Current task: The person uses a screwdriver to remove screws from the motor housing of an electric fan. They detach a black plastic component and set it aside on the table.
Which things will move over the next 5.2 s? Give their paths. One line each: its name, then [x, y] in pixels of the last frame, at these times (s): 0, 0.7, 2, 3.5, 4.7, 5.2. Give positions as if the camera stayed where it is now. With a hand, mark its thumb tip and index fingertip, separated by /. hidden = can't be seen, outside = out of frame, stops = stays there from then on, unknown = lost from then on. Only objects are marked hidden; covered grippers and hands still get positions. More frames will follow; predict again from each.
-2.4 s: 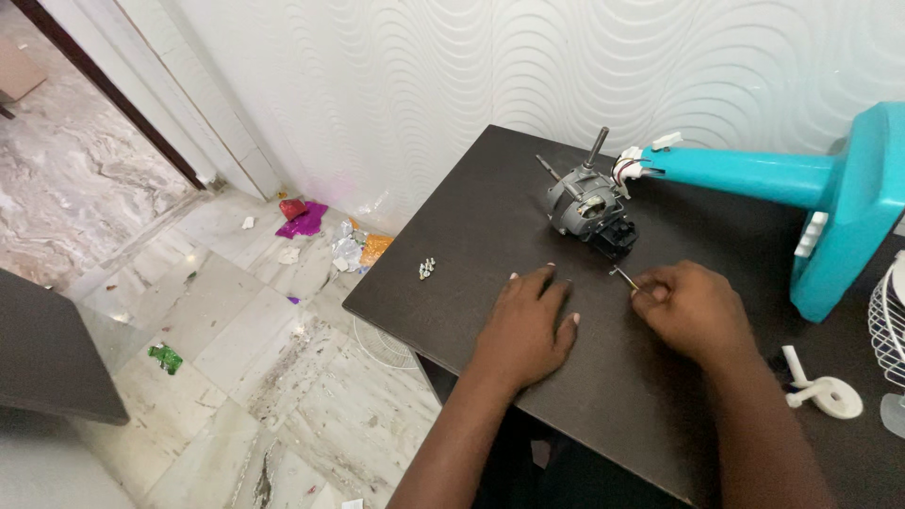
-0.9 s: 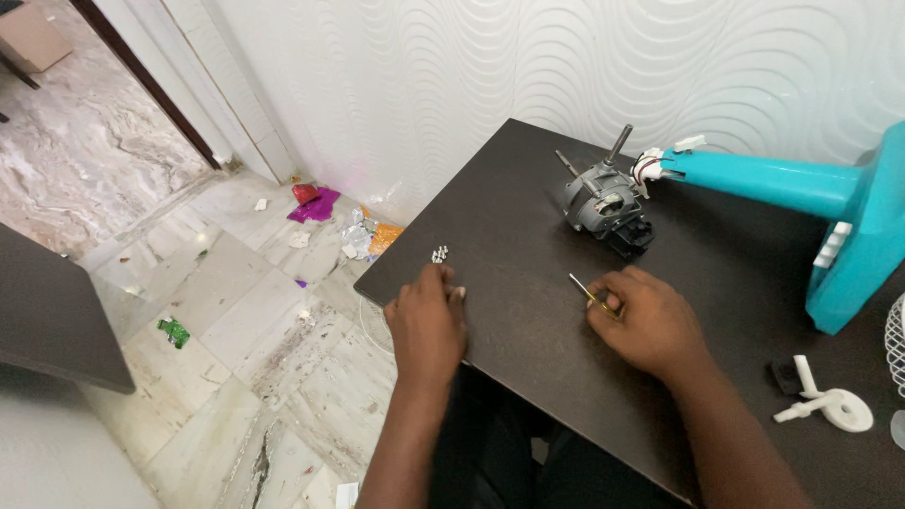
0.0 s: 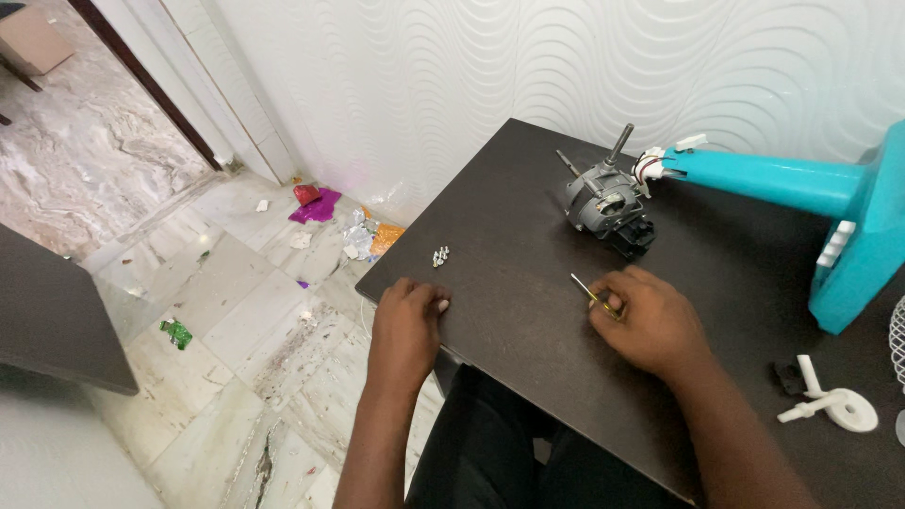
left hand: [440, 302]/[444, 296] [435, 292]/[436, 288] [425, 286]/[426, 281] [425, 264]/[416, 245] [441, 274]/[417, 242] [441, 269]/[419, 240]

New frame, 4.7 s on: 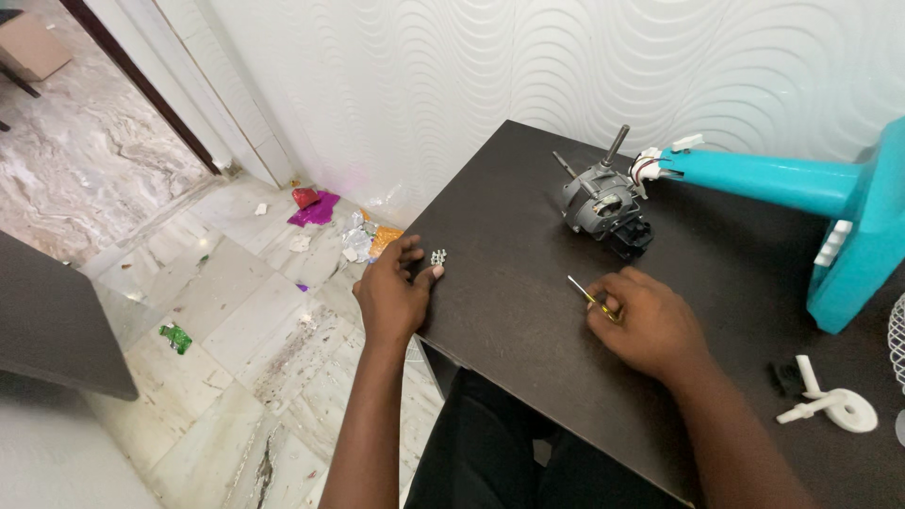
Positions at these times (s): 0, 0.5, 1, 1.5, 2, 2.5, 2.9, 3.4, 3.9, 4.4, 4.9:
yellow-handled screwdriver: [597, 304] [597, 304] [597, 303] [668, 244] [666, 261] stops
black plastic gear housing: [629, 238] [629, 238] [629, 238] [629, 238] [618, 237] [608, 232] [606, 232] [606, 234] [609, 236] stops
left hand: [440, 274]/[416, 242] [440, 269]/[418, 240] [442, 264]/[422, 239] [462, 261]/[437, 232] [638, 272]/[599, 162] [626, 255]/[584, 172] [625, 259]/[572, 163] [624, 260]/[572, 164] [625, 260]/[580, 170] [623, 258]/[587, 192] [626, 258]/[606, 202]
right hand: [597, 319]/[599, 302] [597, 317]/[596, 299] [598, 318]/[598, 301] [662, 245]/[669, 230] [653, 258]/[664, 239] [657, 265]/[665, 246] [659, 258]/[661, 243] [654, 260]/[678, 226] [655, 256]/[689, 227] [657, 254]/[684, 229] [661, 254]/[674, 235]

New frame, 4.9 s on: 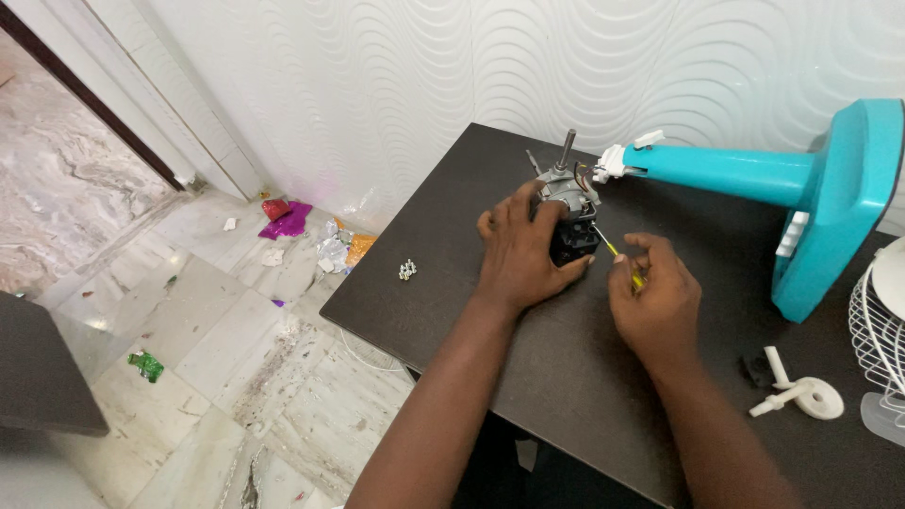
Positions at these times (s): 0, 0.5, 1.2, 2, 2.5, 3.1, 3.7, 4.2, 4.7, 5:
yellow-handled screwdriver: [622, 260] [622, 256] [621, 257] [635, 257] [640, 252] [637, 249] [639, 246] [634, 250] [645, 246] [649, 244]
black plastic gear housing: [575, 239] [580, 244] [582, 246] [591, 256] [595, 255] [597, 257] [596, 260] [590, 248] [582, 248] [578, 241]
small silver screw: hidden hidden hidden hidden hidden hidden hidden hidden [607, 240] [598, 224]
left hand: [587, 263]/[563, 209] [578, 266]/[584, 223] [588, 274]/[584, 226] [598, 285]/[590, 237] [601, 288]/[594, 238] [602, 293]/[599, 239] [604, 295]/[598, 240] [594, 281]/[589, 230] [591, 267]/[586, 220] [582, 261]/[580, 215]
right hand: [619, 259]/[630, 239] [618, 265]/[631, 231] [623, 259]/[627, 247] [623, 258]/[628, 255] [625, 255]/[629, 247] [621, 253]/[626, 226] [621, 254]/[624, 216] [614, 255]/[619, 230] [629, 250]/[639, 232] [637, 249]/[648, 225]

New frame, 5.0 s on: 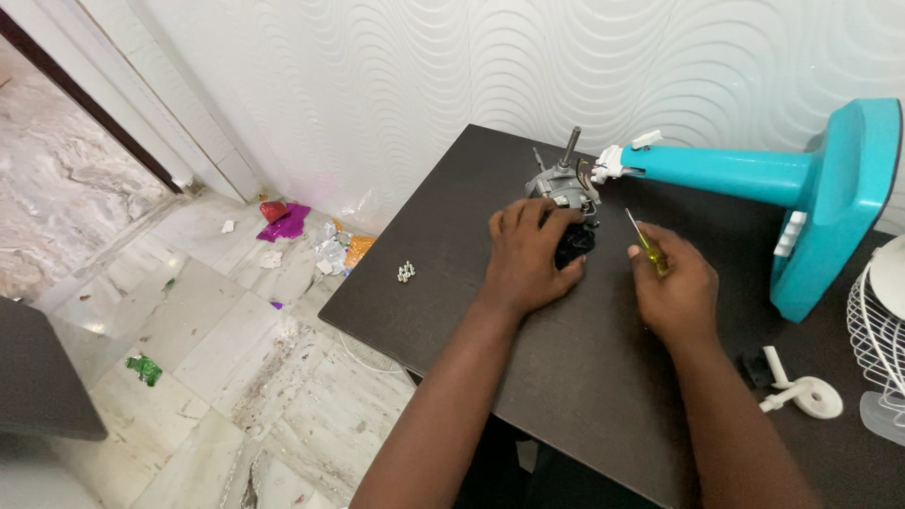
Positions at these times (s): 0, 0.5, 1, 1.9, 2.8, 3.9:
yellow-handled screwdriver: [646, 245] [642, 245] [623, 247] [601, 255] [592, 261] [564, 266]
grey metal fan motor: [561, 189] [535, 176] [541, 175] [536, 167] [533, 175] [533, 175]
black plastic gear housing: [575, 242] [543, 221] [546, 222] [535, 215] stops
small silver screw: [595, 225] [572, 224] [572, 224] [558, 246] [531, 237] [522, 256]
left hand: [580, 262]/[578, 216] [552, 243]/[537, 197] [557, 245]/[538, 192] [543, 239]/[527, 185] [510, 234]/[494, 206] [524, 256]/[514, 255]
right hand: [635, 250]/[645, 225] [639, 263]/[651, 231] [642, 266]/[636, 235] [632, 277]/[618, 251] [626, 277]/[613, 252] [597, 284]/[584, 260]

